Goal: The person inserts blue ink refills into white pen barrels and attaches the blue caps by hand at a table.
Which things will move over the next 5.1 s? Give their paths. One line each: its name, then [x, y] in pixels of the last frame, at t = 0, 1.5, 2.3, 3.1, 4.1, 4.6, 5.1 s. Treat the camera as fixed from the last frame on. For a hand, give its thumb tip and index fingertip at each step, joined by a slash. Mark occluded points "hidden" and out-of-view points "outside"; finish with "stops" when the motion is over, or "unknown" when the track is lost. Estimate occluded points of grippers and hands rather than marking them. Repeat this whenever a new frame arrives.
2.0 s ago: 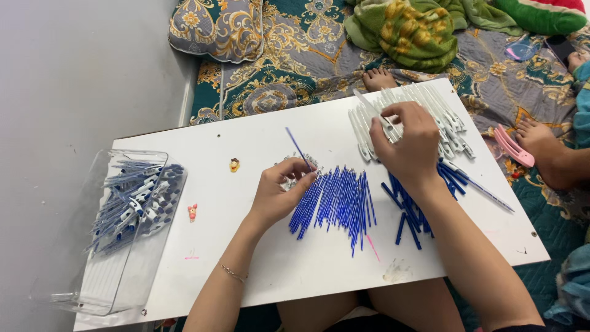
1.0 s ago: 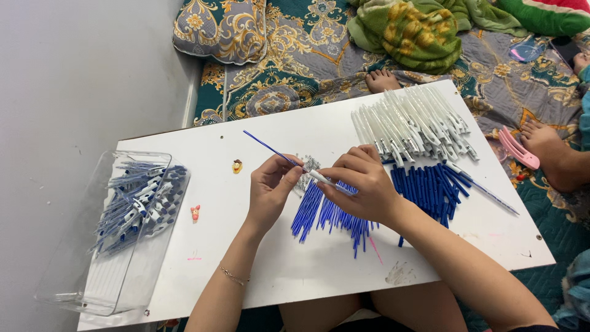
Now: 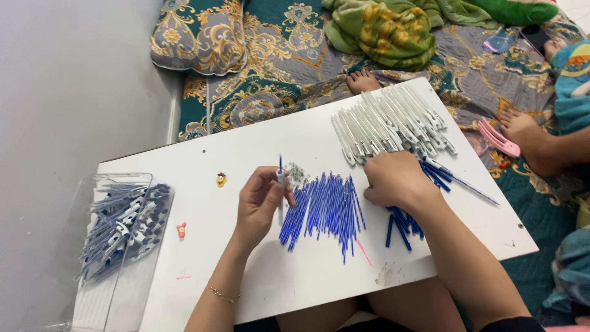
white pen barrel: [280, 196] [292, 186] [296, 186] [297, 184] hidden hidden hidden
left hand: [281, 184]/[288, 175] [292, 182]/[303, 175] [293, 183]/[305, 178] [293, 191]/[299, 170] [123, 191]/[132, 171] [283, 193]/[282, 194] [284, 196]/[287, 194]
right hand: [374, 189]/[386, 192] [335, 157]/[329, 158] [321, 174]/[317, 187] [313, 171]/[307, 174] [312, 200]/[302, 199] [303, 202]/[300, 203] [310, 170]/[310, 168]

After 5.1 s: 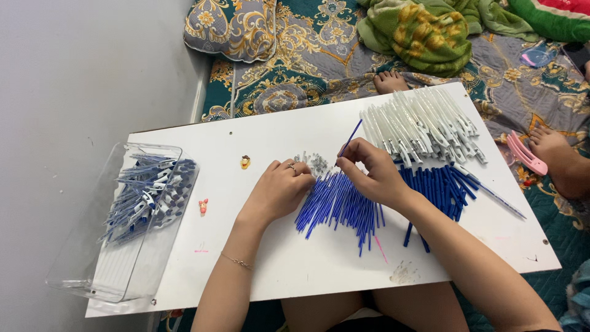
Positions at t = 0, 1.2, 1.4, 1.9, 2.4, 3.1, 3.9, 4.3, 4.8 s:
blue ink refill: [348, 143] [334, 164] [334, 161] [352, 134] [322, 146] [307, 148] [288, 146] [293, 151] [270, 143]
white pen barrel: hidden hidden hidden hidden hidden hidden [361, 184] [344, 199] [328, 185]
left hand: [308, 185]/[311, 184] [316, 181]/[316, 181] [318, 180]/[323, 176] [311, 177]/[316, 173] [333, 175]/[331, 170] [326, 171]/[327, 164] [312, 159]/[309, 153] [315, 166]/[317, 165] [311, 166]/[307, 138]
right hand: [339, 162]/[339, 160] [324, 176]/[321, 170] [327, 174]/[326, 170] [337, 157]/[340, 153] [328, 176]/[328, 162] [387, 140]/[391, 141] [330, 173]/[332, 163] [325, 183]/[325, 186] [349, 163]/[341, 161]

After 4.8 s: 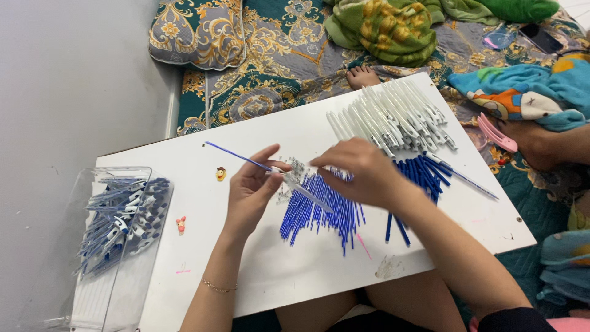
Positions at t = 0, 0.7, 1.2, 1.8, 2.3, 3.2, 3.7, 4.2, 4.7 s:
blue ink refill: [239, 156] [264, 148] hidden hidden hidden hidden hidden hidden hidden
white pen barrel: [302, 191] [281, 202] [285, 175] [295, 183] [300, 180] [300, 183] [302, 179] [303, 177] [292, 178]
left hand: [283, 174]/[277, 146] [272, 173]/[280, 150] [278, 175]/[287, 167] [301, 185]/[306, 174] [304, 185]/[308, 173] [302, 186]/[309, 173] [302, 187]/[308, 173] [303, 184]/[309, 171] [298, 182]/[295, 168]
right hand: [319, 168]/[310, 167] [397, 227]/[384, 224] [352, 194]/[357, 194] [326, 164]/[319, 172] [328, 164]/[311, 173] [328, 165]/[309, 179] [317, 170]/[305, 168] [320, 168]/[305, 165] [323, 162]/[315, 159]

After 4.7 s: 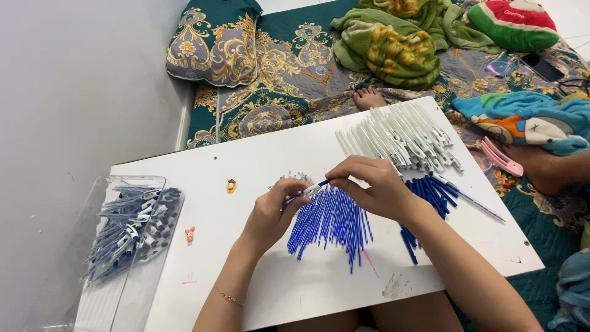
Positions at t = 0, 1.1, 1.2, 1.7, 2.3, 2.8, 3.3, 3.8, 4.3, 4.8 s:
white pen barrel: [302, 194] [308, 199] [308, 197] [306, 197] [198, 164] [126, 209] hidden hidden hidden hidden
left hand: [308, 198]/[306, 184] [316, 208]/[306, 193] [310, 200]/[302, 191] [302, 198]/[297, 195] [178, 182]/[184, 170] [128, 237]/[146, 211] [285, 204]/[288, 197] [287, 202]/[287, 201] [290, 200]/[292, 199] [302, 195]/[309, 188]
right hand: [333, 180]/[326, 176] [323, 191]/[320, 195] [324, 190]/[323, 193] [324, 191]/[321, 191] [329, 179]/[323, 175] [340, 207]/[330, 213] [334, 207]/[331, 211] [331, 209]/[329, 211] [324, 198]/[322, 201] [323, 175]/[319, 170]

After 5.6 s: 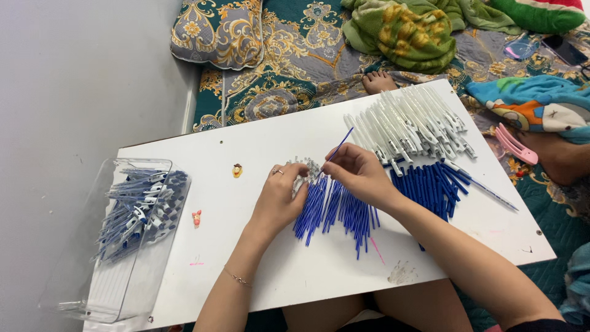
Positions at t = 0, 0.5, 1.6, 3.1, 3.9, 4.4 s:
blue ink refill: [337, 148] [315, 155] [277, 153] [277, 138] [316, 145] [309, 154]
white pen barrel: hidden hidden [337, 201] [304, 199] stops
left hand: [305, 183]/[310, 169] [316, 183]/[319, 171] [298, 168]/[299, 161] [290, 174]/[299, 164] [302, 185]/[313, 172] [307, 186]/[310, 172]
right hand: [324, 167]/[324, 160] [372, 137]/[376, 121] [325, 196]/[332, 198] [414, 231]/[422, 233] [407, 234]/[409, 228] [392, 218]/[386, 208]

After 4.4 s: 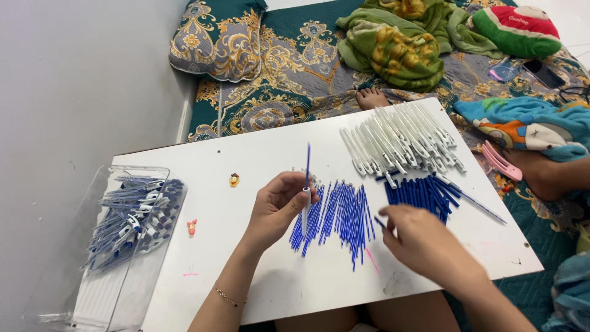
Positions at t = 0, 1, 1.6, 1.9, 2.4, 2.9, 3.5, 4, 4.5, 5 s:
white pen barrel: [305, 211] [305, 192] [299, 193] [295, 190] [304, 192] [314, 192] stops
dark blue pen cap: [383, 225] [335, 185] [339, 174] [322, 186] [325, 185] [345, 177] [343, 175] [344, 178] [334, 181] [333, 182]
left hand: [305, 196]/[308, 183] [314, 189]/[314, 192] [309, 188]/[302, 187] [302, 185]/[298, 184] [303, 187]/[304, 194] [313, 194]/[312, 196] [312, 191]/[307, 194] stops
right hand: [387, 229]/[381, 220] [333, 188]/[330, 183] [339, 176]/[331, 168] [327, 185]/[319, 180] [327, 177]/[319, 182] [346, 173]/[338, 174] [345, 173]/[339, 177] [348, 173]/[339, 180] [336, 184]/[332, 177] [332, 181]/[325, 176]

